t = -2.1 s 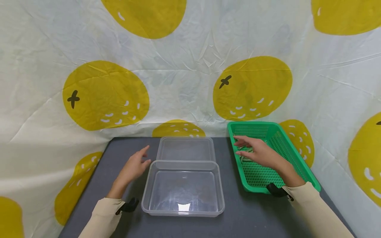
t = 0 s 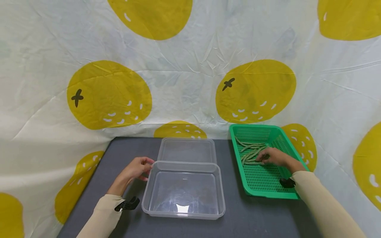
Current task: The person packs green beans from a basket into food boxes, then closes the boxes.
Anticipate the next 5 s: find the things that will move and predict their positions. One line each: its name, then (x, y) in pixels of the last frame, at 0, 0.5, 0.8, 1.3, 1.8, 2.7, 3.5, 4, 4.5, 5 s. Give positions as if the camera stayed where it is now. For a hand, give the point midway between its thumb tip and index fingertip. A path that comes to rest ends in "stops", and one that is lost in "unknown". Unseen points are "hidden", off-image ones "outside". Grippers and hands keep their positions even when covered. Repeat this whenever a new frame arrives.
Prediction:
green bean: (258, 163) (259, 165) (260, 162) (262, 154) (257, 145) (246, 146) (233, 152) (225, 155) (214, 159) (208, 165)
right hand: (263, 163) (263, 164) (264, 163) (268, 156) (262, 147) (252, 149) (237, 153) (229, 156) (220, 160) (211, 166)

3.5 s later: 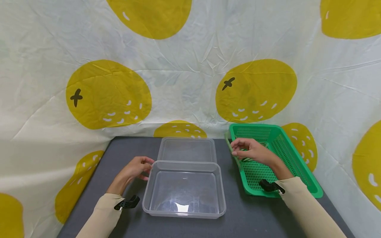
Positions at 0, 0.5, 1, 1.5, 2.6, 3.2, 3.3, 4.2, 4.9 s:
green bean: (233, 152) (225, 155) (214, 159) (207, 164) (193, 185) (195, 194) stops
right hand: (237, 153) (229, 156) (220, 160) (211, 166) (200, 176) (212, 169) (214, 168) (237, 158) (247, 153)

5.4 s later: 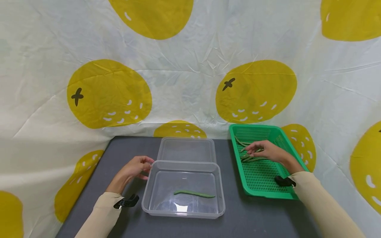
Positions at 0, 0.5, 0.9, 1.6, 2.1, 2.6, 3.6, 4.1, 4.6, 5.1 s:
green bean: hidden hidden hidden (259, 163) (260, 163) (260, 158) (247, 149) (240, 150) (232, 153) (225, 154)
right hand: (253, 154) (259, 156) (260, 156) (264, 162) (264, 164) (266, 159) (254, 151) (246, 151) (237, 153) (229, 155)

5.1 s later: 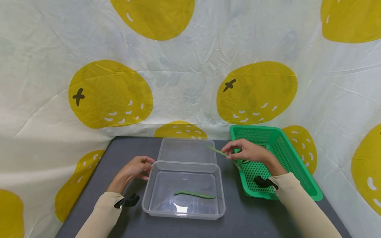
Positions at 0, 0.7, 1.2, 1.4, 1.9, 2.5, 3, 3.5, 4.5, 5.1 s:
green bean: (226, 155) (213, 161) (205, 165) (202, 167) (198, 178) (196, 190) stops
right hand: (230, 156) (217, 161) (210, 167) (207, 169) (205, 172) (212, 169) (221, 164) (233, 159) (252, 155) (258, 157)

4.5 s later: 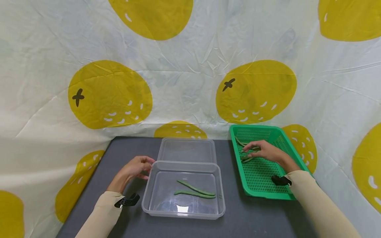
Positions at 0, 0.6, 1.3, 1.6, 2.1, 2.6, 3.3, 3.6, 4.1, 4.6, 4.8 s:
green bean: hidden hidden (258, 162) (258, 162) (260, 163) (262, 161) (256, 148) (252, 147) (244, 149) (236, 152) (233, 153)
right hand: (251, 154) (258, 156) (261, 159) (261, 161) (264, 163) (267, 161) (262, 150) (258, 150) (251, 151) (242, 153) (239, 154)

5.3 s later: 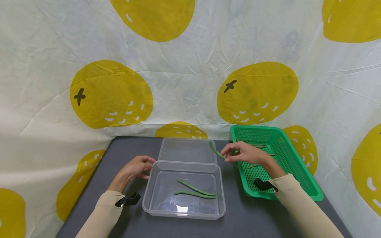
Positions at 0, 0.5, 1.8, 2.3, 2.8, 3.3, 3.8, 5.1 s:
green bean: (223, 157) (209, 164) (198, 190) stops
right hand: (229, 159) (217, 167) (231, 161) (243, 156) (251, 155) (256, 158) (259, 162) (264, 166)

